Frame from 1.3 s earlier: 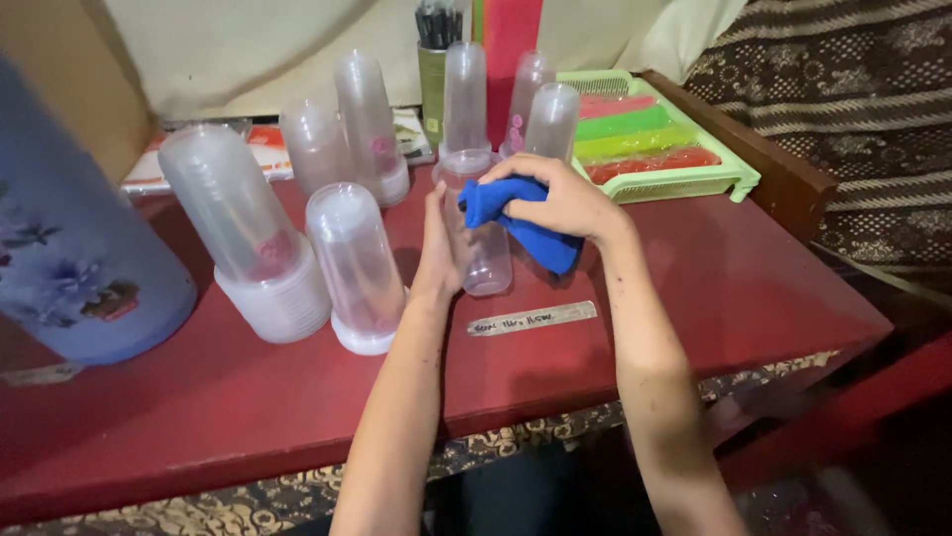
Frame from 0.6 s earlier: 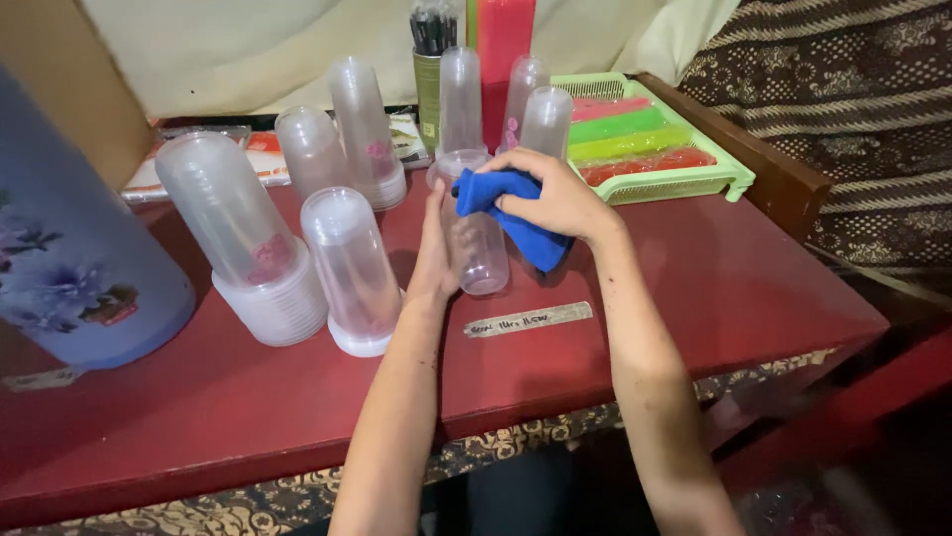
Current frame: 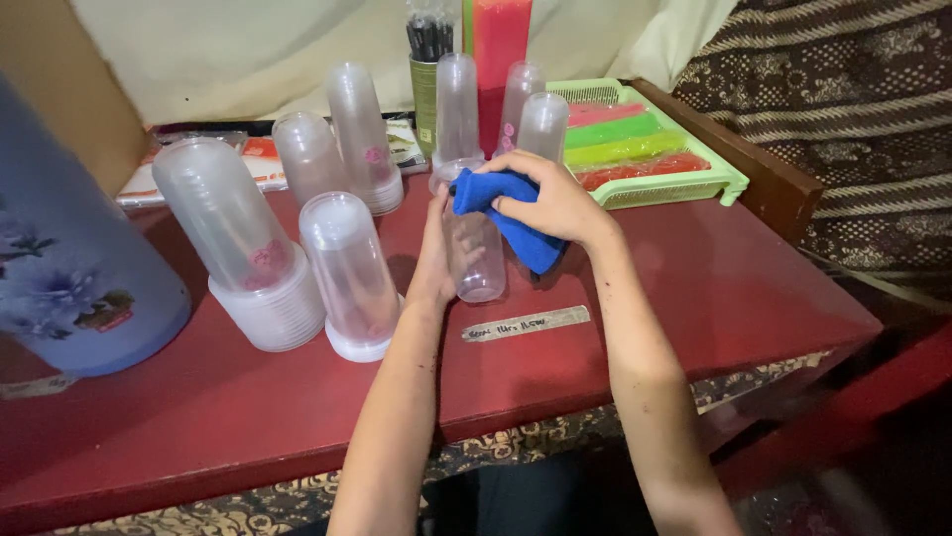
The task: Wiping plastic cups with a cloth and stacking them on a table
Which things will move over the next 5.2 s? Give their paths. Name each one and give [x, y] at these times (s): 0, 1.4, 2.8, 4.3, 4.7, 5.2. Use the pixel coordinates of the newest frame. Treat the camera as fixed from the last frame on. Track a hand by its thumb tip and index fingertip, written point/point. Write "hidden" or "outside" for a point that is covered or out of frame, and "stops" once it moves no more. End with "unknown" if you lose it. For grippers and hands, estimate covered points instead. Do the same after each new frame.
blue cloth: [509, 213] [505, 215] [499, 192] [488, 196] [500, 200] [497, 196]
left hand: [444, 186]/[468, 201] [437, 183]/[462, 196] [456, 180]/[481, 190] [434, 195]/[466, 199] [448, 177]/[463, 189] [429, 208]/[455, 201]

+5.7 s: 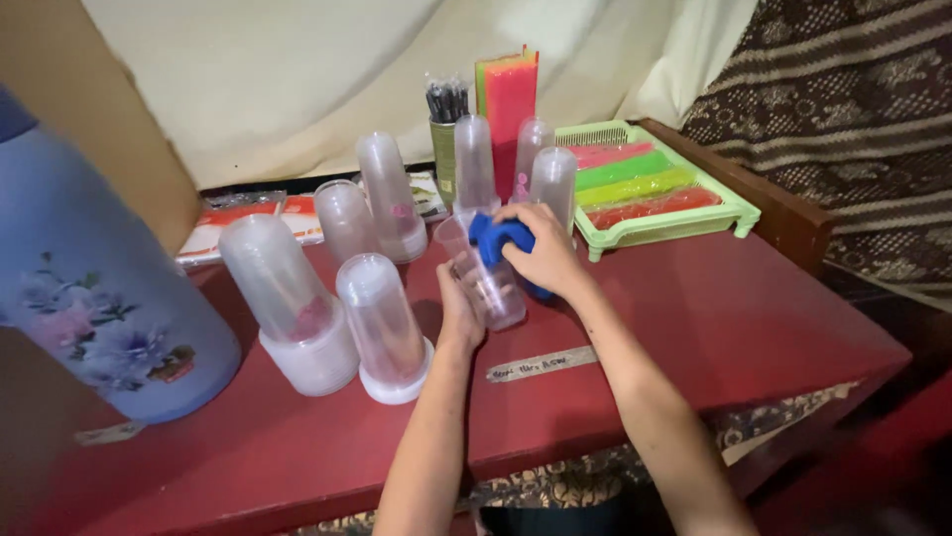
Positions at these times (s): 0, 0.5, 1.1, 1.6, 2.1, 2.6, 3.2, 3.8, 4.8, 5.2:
blue cloth: [503, 243] [496, 249] [512, 269] [505, 249] [482, 271] [478, 301] [484, 281] [536, 246] [492, 271] [541, 257]
clear plastic cup with pink logo: [480, 274] [478, 276] [484, 298] [486, 282] [481, 286] [479, 275] [488, 285] [488, 271] [477, 248] [478, 244]
left hand: [452, 258]/[468, 251] [447, 265]/[457, 260] [457, 277]/[460, 280] [455, 261]/[478, 265] [452, 258]/[463, 261] [448, 266]/[461, 265] [466, 262]/[480, 269] [501, 271]/[468, 246] [478, 290]/[438, 240] [451, 259]/[439, 261]
right hand: [506, 247]/[496, 222] [504, 269]/[497, 223] [529, 285]/[523, 246] [527, 264]/[502, 229] [495, 289]/[478, 249] [489, 313]/[481, 275] [493, 281]/[492, 252] [548, 210]/[545, 201] [477, 279]/[483, 251] [528, 227]/[538, 218]

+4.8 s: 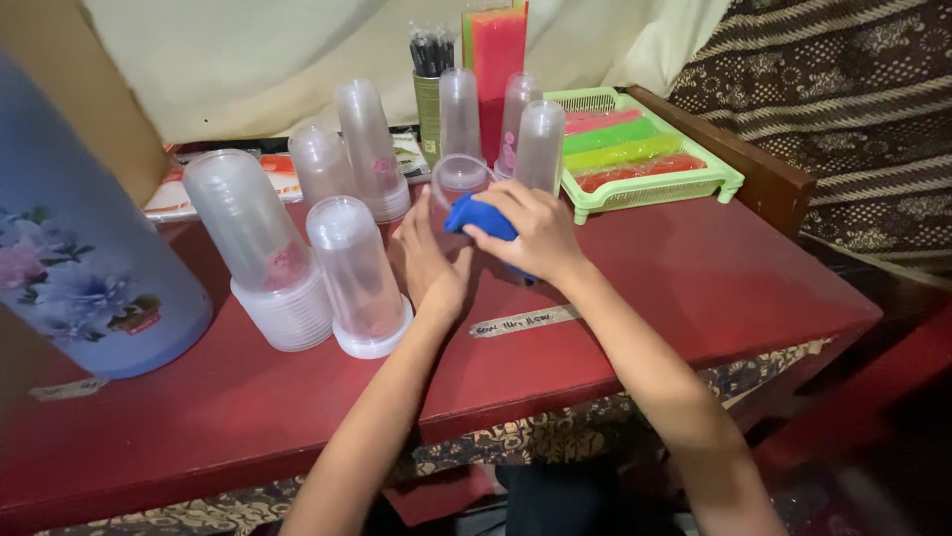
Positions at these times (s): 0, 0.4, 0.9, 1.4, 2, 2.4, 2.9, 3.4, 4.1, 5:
blue cloth: [482, 222] [529, 211] [509, 194] [444, 241] [490, 223] [512, 233] [548, 243] [550, 268] [549, 262] [481, 232]
clear plastic cup with pink logo: [466, 201] [466, 199] [480, 205] [469, 210] [479, 223] [449, 211] [457, 226] [440, 230] [441, 230] [462, 243]
left hand: [465, 247]/[425, 191] [437, 214]/[424, 218] [484, 248]/[445, 214] [456, 239]/[437, 205] [471, 254]/[444, 200] [470, 233]/[417, 196] [440, 211]/[435, 225] [407, 216]/[423, 237] [418, 216]/[447, 236] [430, 184]/[437, 202]
right hand: [466, 231]/[472, 199] [519, 177]/[530, 168] [502, 196]/[517, 175] [449, 253]/[453, 226] [505, 182]/[518, 177] [507, 194]/[515, 188] [532, 198]/[540, 208] [521, 230]/[517, 237] [519, 216]/[519, 230] [473, 222]/[481, 186]

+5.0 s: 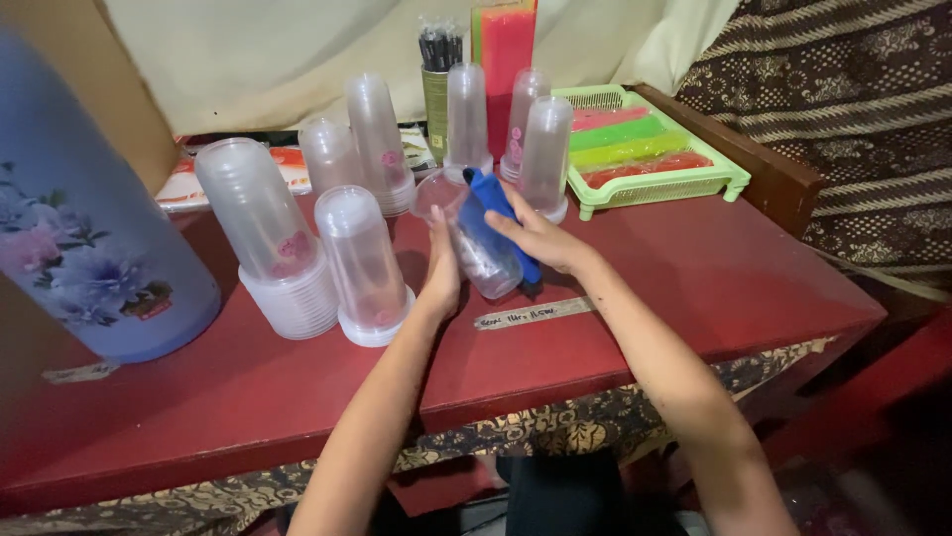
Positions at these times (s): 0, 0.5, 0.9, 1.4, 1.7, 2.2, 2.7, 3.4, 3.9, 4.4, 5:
blue cloth: [494, 217] [504, 216] [520, 199] [534, 252] stops
clear plastic cup with pink logo: [470, 234] [469, 230] [469, 238] [456, 222] [450, 208] [474, 190] [501, 180] [499, 150] [408, 117] [348, 133] [362, 256]
left hand: [441, 173]/[446, 194] [453, 201]/[438, 221] [463, 202]/[459, 215] [425, 197]/[419, 215] [418, 209]/[418, 219] [428, 207]/[410, 203] [454, 218]/[453, 207] [497, 231]/[486, 220] [474, 241]/[469, 230] [473, 236]/[458, 219] [488, 233]/[465, 220]
right hand: [482, 213]/[490, 178] [477, 242]/[486, 172] [508, 218]/[526, 194] [510, 195]/[495, 190] [489, 243]/[490, 184] [531, 164]/[518, 180] [583, 133]/[561, 152] [485, 191]/[537, 138] [430, 152]/[439, 94] [372, 174]/[381, 107] [422, 183]/[469, 98]

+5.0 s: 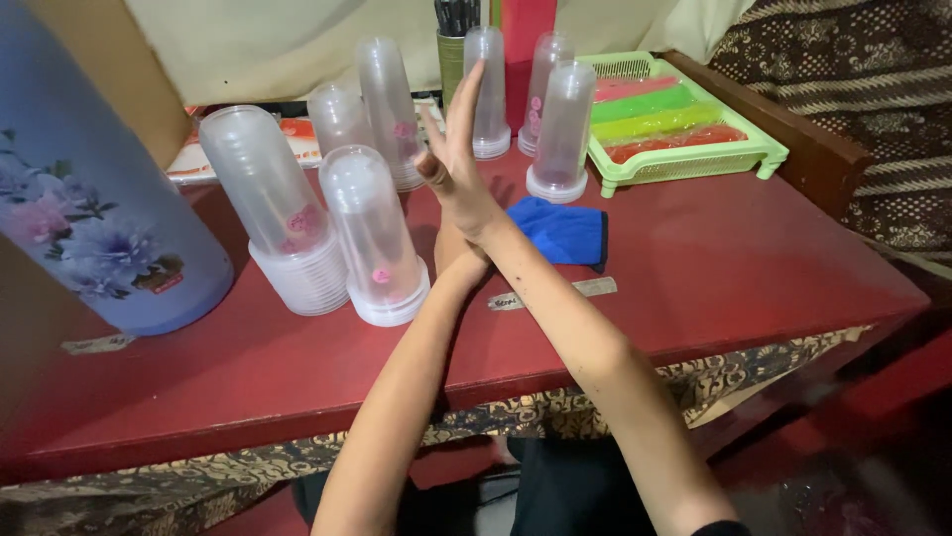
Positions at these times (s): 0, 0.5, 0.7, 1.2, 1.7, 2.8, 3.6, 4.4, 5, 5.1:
stack of clear plastic cups: [562, 131] [562, 131] [562, 131] [558, 126] [496, 145] [503, 165] [518, 178] [455, 142] stops
clear plastic cup with pink logo: hidden hidden hidden hidden hidden [507, 149] [619, 98] [500, 84] stops
left hand: [500, 212]/[477, 198] [485, 218]/[482, 212] [479, 215]/[479, 208] [491, 193]/[428, 165] [484, 192]/[442, 183] [453, 192]/[459, 205] [438, 194]/[473, 210] [489, 205]/[442, 187] stops
right hand: [428, 158]/[482, 63] [533, 93]/[527, 129] [534, 105]/[618, 77] [585, 83]/[563, 100] [493, 107]/[485, 123] [507, 130]/[513, 134] [657, 88]/[652, 96] [473, 129]/[514, 80] [452, 124]/[517, 108] [454, 130]/[529, 87]

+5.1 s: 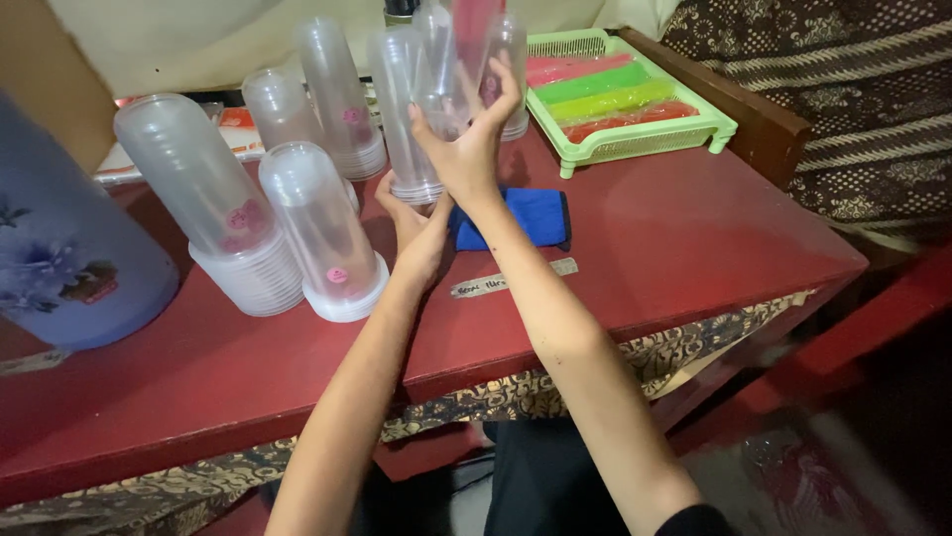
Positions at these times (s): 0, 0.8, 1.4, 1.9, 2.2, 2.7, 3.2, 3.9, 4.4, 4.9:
blue cloth: [524, 219] [524, 219] [524, 219] [524, 219] [524, 219] [511, 245] [556, 227] [450, 107] [462, 170] [467, 166]
stack of clear plastic cups: [406, 119] [465, 123] [515, 96] stops
clear plastic cup with pink logo: [452, 63] [516, 49] [564, 22] [622, 41] [538, 18] [425, 154] [432, 177] [437, 186] [430, 194] [417, 187]
left hand: [450, 184]/[399, 168] [485, 205]/[430, 166] [492, 236]/[463, 219] [506, 237]/[472, 211] [481, 187]/[430, 150] [472, 182]/[393, 155] [443, 180]/[396, 153] [448, 156]/[410, 141] [375, 177]/[449, 189] [384, 165]/[419, 179]
right hand: [412, 112]/[487, 64] [512, 66]/[539, 78] [531, 60]/[584, 55] [557, 66]/[634, 63] [490, 95]/[561, 44] [510, 270]/[494, 221] [539, 250]/[527, 206] [475, 156]/[463, 110] [469, 158]/[477, 141] [489, 133]/[491, 131]

